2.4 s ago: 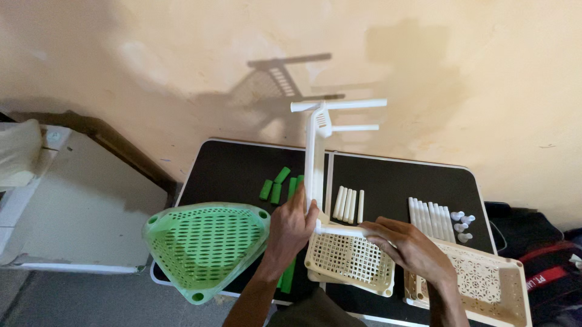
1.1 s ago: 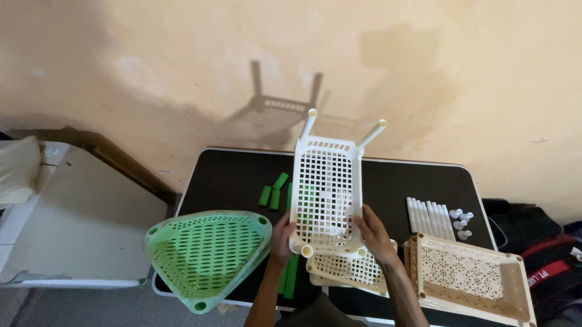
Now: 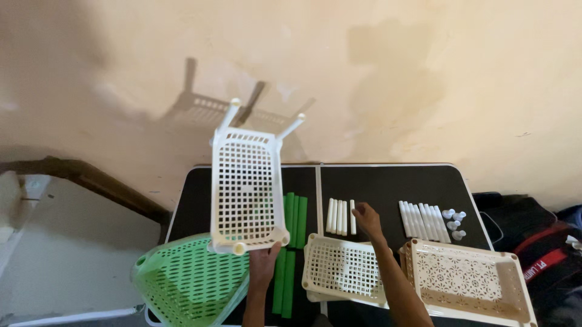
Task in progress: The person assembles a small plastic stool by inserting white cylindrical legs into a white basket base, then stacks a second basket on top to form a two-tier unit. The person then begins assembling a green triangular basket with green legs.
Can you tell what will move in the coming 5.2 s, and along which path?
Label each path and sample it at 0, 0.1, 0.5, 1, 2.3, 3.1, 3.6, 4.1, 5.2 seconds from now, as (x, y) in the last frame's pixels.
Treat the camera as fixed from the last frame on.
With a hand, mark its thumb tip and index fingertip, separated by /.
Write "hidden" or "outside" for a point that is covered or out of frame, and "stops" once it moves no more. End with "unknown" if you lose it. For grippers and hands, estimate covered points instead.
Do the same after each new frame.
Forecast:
white lattice basket base with legs: (247, 191) (239, 198) (240, 226) (238, 180) (306, 215) (306, 222) (299, 210) (308, 203) (327, 237)
white cylindrical leg: (233, 248) (218, 245) (208, 246) (178, 211) (307, 156) (326, 171) (326, 173) (286, 160) (280, 196)
white cylindrical leg: (353, 217) (352, 216) (352, 213) (357, 161) (322, 232) (323, 246) (332, 246) (306, 233) (279, 272)
left hand: (278, 242)/(271, 228) (268, 245)/(258, 229) (262, 257)/(241, 246) (243, 226)/(242, 209) (289, 210)/(290, 224) (303, 223)/(296, 231) (309, 228)/(297, 231) (277, 216)/(282, 209) (272, 244)/(289, 241)
right hand: (349, 205)/(355, 199) (350, 212)/(357, 209) (347, 225)/(359, 221) (353, 180)/(355, 173) (346, 232)/(333, 221) (350, 249)/(332, 235) (352, 242)/(343, 243) (410, 197)/(396, 195) (376, 228)/(375, 220)

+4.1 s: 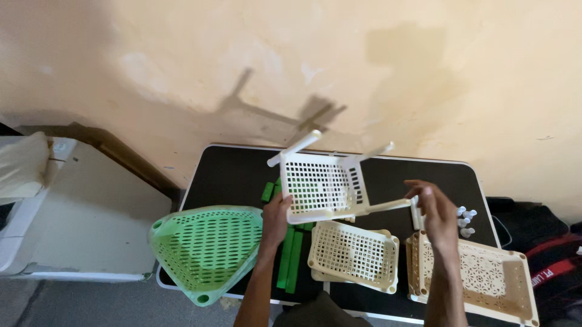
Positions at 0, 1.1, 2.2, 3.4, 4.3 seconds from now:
white lattice basket base with legs: (321, 187) (336, 223) (322, 251) (324, 248) (315, 197)
white cylindrical leg: (303, 144) (293, 179) (281, 198) (286, 192) (273, 255)
white cylindrical leg: (318, 215) (286, 252) (262, 270) (267, 259) (348, 263)
left hand: (290, 197)/(294, 191) (282, 224)/(298, 223) (265, 247)/(276, 245) (268, 239)/(280, 244) (289, 218)/(289, 199)
right hand: (426, 189)/(411, 187) (386, 219)/(385, 211) (374, 240)/(372, 229) (376, 238)/(370, 233) (373, 244)/(367, 229)

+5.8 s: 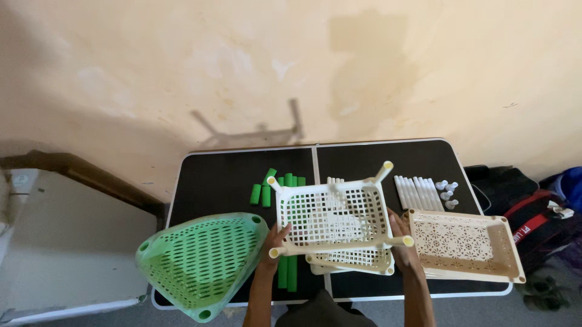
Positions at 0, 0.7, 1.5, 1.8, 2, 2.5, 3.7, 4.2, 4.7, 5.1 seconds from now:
white lattice basket base with legs: (332, 218) (333, 220) (327, 210) (313, 183) (295, 166) (284, 183) (281, 202) (313, 235) (305, 199) (320, 205)
white lattice basket tray: (351, 254) (351, 254) (351, 254) (351, 254) (351, 254) (354, 240) (433, 155) (401, 168) (406, 174) (397, 176)
white cylindrical leg: (275, 184) (281, 181) (283, 163) (273, 127) (227, 129) (230, 148) (293, 124) (330, 151) (311, 133) (322, 138)
white cylindrical leg: (278, 252) (281, 244) (283, 221) (268, 194) (241, 190) (250, 192) (289, 165) (316, 177) (336, 184) (334, 186)
left hand: (287, 225)/(290, 217) (284, 223)/(287, 216) (285, 229)/(280, 210) (266, 202)/(265, 192) (251, 198)/(246, 184) (256, 205)/(247, 194) (278, 176)/(268, 165) (310, 185)/(314, 159) (336, 189)/(342, 169) (342, 191)/(343, 170)
right hand: (393, 218)/(385, 210) (390, 226)/(383, 217) (380, 214)/(368, 208) (371, 201)/(357, 200) (321, 238)/(322, 224) (319, 253)/(307, 241) (434, 171)/(441, 163) (402, 164)/(409, 156) (369, 176)/(372, 169) (373, 182)/(377, 174)

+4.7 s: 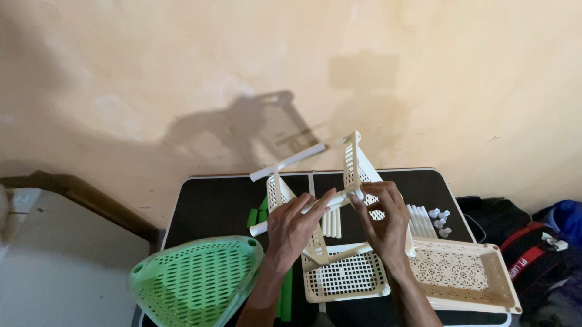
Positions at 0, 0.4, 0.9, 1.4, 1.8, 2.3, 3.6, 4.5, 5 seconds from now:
white lattice basket base with legs: (296, 218) (310, 224) (295, 205) (294, 212) (295, 228) (295, 190) (296, 193) (296, 193) (297, 200)
white lattice basket tray: (371, 189) (365, 191) (356, 190) (354, 193) (351, 216) (363, 193) (361, 201) (354, 197) (354, 203)
white cylindrical leg: (302, 155) (312, 160) (303, 155) (305, 164) (304, 169) (327, 159) (318, 202) (317, 209) (315, 214)
white cylindrical leg: (325, 203) (323, 206) (322, 211) (325, 217) (324, 205) (335, 231) (329, 261) (328, 263) (329, 273)
left hand: (325, 208)/(330, 189) (330, 210)/(331, 190) (335, 214)/(337, 196) (338, 221)/(337, 201) (326, 211)/(320, 196) (336, 228)/(350, 225) (336, 210)/(337, 186) (336, 213)/(335, 197) (338, 220)/(336, 204)
right hand: (355, 196)/(358, 189) (359, 202)/(363, 194) (360, 206)/(362, 198) (359, 210)/(361, 201) (368, 190)/(357, 186) (365, 168)/(363, 154) (353, 202)/(359, 187) (338, 211)/(353, 186) (341, 216)/(350, 193)

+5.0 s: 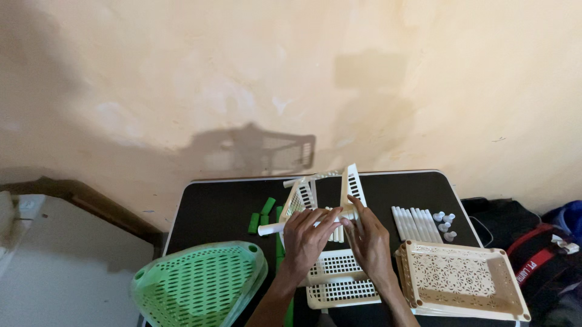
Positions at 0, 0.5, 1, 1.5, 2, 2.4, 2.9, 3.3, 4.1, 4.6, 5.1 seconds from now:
white lattice basket base with legs: (298, 204) (288, 169) (303, 204) (305, 198) (310, 250) (305, 249) (294, 238) (295, 241) (293, 225) (292, 199) (293, 202)
white lattice basket tray: (354, 209) (364, 171) (362, 216) (363, 194) (349, 222) (349, 220) (347, 219) (345, 225) (353, 229) (350, 211) (345, 216)
white cylindrical leg: (316, 219) (321, 236) (322, 264) hidden hidden hidden hidden hidden hidden hidden hidden
white cylindrical leg: (331, 278) (323, 213) (324, 238) hidden hidden hidden hidden hidden hidden hidden hidden
left hand: (340, 224)/(338, 209) (348, 241)/(351, 233) (349, 273)/(352, 266) (346, 266)/(341, 248) (325, 223)/(324, 207) (329, 228)/(330, 208) (330, 230)/(331, 214) (329, 234)/(331, 220) (340, 265)/(347, 257) (327, 218)/(332, 201) (320, 221)/(332, 207)
right hand: (342, 220)/(352, 197) (397, 193)/(406, 156) (369, 174)/(382, 148) (348, 190)/(351, 180) (339, 218)/(338, 201) (346, 217)/(352, 200) (343, 223)/(348, 208) (333, 235)/(346, 216) (343, 199)/(344, 199) (336, 215)/(339, 204) (339, 214)/(340, 205)

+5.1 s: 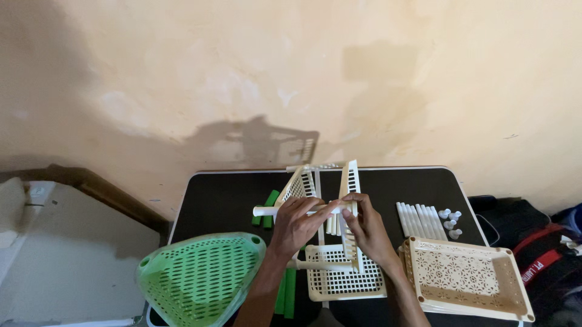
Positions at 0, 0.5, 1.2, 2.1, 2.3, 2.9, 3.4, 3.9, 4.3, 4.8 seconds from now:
white lattice basket base with legs: (298, 195) (293, 198) (317, 223) (343, 268) (350, 268) (363, 235) (320, 198) (315, 204) (301, 202) (259, 190)
white lattice basket tray: (351, 211) (346, 212) (338, 197) (342, 206) (346, 209) (363, 209) (328, 178) (332, 186) (315, 196) (265, 179)
left hand: (325, 215)/(338, 201) (326, 222)/(336, 210) (276, 202)/(276, 191) (275, 215)/(272, 206) (276, 217)/(279, 218) (319, 237)/(318, 225) (338, 243)/(301, 222) (298, 240)/(291, 227) (297, 253)/(290, 226) (270, 241)/(256, 233)
right hand: (344, 209)/(346, 200) (339, 217)/(343, 202) (394, 195)/(392, 179) (411, 209)/(394, 209) (413, 209)/(403, 195) (441, 228)/(420, 226) (383, 220)/(382, 201) (348, 223)/(354, 207) (346, 221)/(346, 205) (346, 208)/(342, 203)

